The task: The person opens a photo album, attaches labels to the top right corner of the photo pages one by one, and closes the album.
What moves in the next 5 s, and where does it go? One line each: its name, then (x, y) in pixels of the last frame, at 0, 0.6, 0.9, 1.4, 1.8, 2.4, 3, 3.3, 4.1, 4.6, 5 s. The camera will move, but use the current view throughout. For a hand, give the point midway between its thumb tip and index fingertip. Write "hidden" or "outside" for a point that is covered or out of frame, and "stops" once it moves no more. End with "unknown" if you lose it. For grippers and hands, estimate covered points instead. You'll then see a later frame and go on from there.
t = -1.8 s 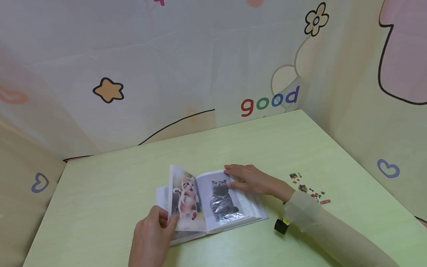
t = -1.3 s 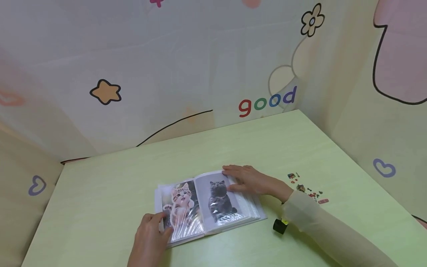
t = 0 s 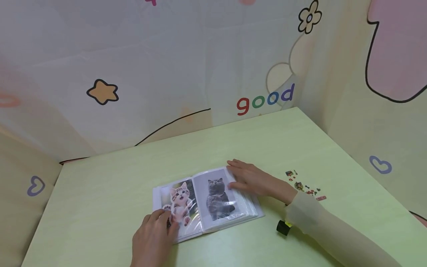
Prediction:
left hand: (179, 212) (200, 193) (214, 189) (240, 186) (258, 185) (279, 185) (282, 191) (285, 189) stops
right hand: (230, 173) (254, 167) (267, 166) (283, 171) (291, 178) (293, 181) (293, 182) (293, 182) (294, 186) stops

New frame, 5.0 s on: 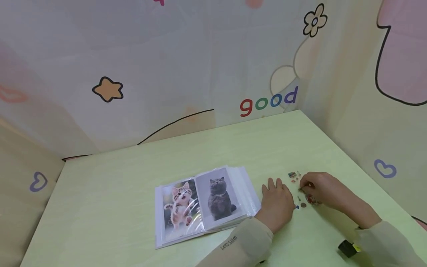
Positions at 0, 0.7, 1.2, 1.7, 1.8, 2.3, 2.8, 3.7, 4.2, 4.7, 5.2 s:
small yellow-brown sticker: (301, 188) (304, 189) (306, 189) (307, 188) (308, 188) (308, 188) (333, 182) (304, 189) (303, 184) (289, 176) (274, 171)
left hand: (286, 192) (287, 191) (287, 191) (287, 191) (286, 191) (286, 189) (285, 189) (286, 191) (283, 188) (261, 178) (230, 176)
right hand: (297, 187) (302, 185) (303, 185) (304, 185) (305, 185) (306, 186) (331, 180) (302, 183) (300, 178) (287, 172) (273, 166)

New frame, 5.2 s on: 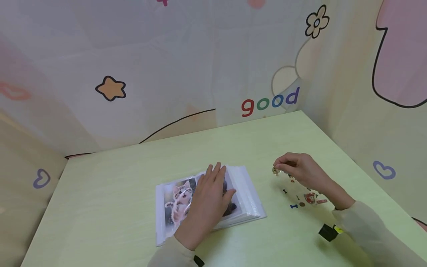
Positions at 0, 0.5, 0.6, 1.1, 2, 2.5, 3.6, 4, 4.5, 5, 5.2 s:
small yellow-brown sticker: (275, 171) (263, 168) (260, 168) (242, 166) (210, 167) (195, 173) (191, 183) stops
left hand: (231, 175) (208, 176) (205, 176) (193, 179) (186, 184) (187, 188) (187, 192) (189, 194) (191, 195) (200, 197) (201, 198)
right hand: (274, 166) (263, 164) (260, 163) (243, 161) (212, 163) (197, 168) (191, 177) (192, 177) (194, 171) (195, 187) (197, 189)

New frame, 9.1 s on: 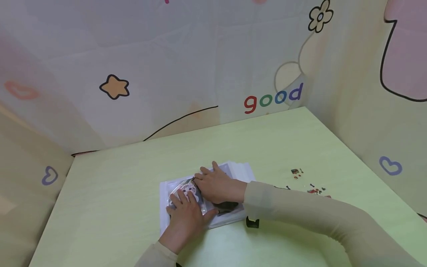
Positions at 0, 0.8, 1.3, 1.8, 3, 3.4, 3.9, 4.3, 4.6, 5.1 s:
right hand: (201, 181) (200, 191) (201, 180) (199, 185) (200, 181) (202, 186) (201, 183) (202, 185) (201, 183) (202, 190)

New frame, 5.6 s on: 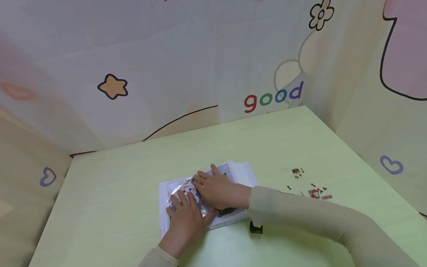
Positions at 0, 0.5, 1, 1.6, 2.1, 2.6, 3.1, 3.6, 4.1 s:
left hand: (205, 196) (205, 197) (205, 197) (199, 198) (202, 191) (221, 192) (245, 191) (269, 186) (289, 189)
right hand: (200, 186) (201, 183) (204, 176) (230, 182) (244, 191) (257, 190) (277, 187) (296, 182) (305, 186)

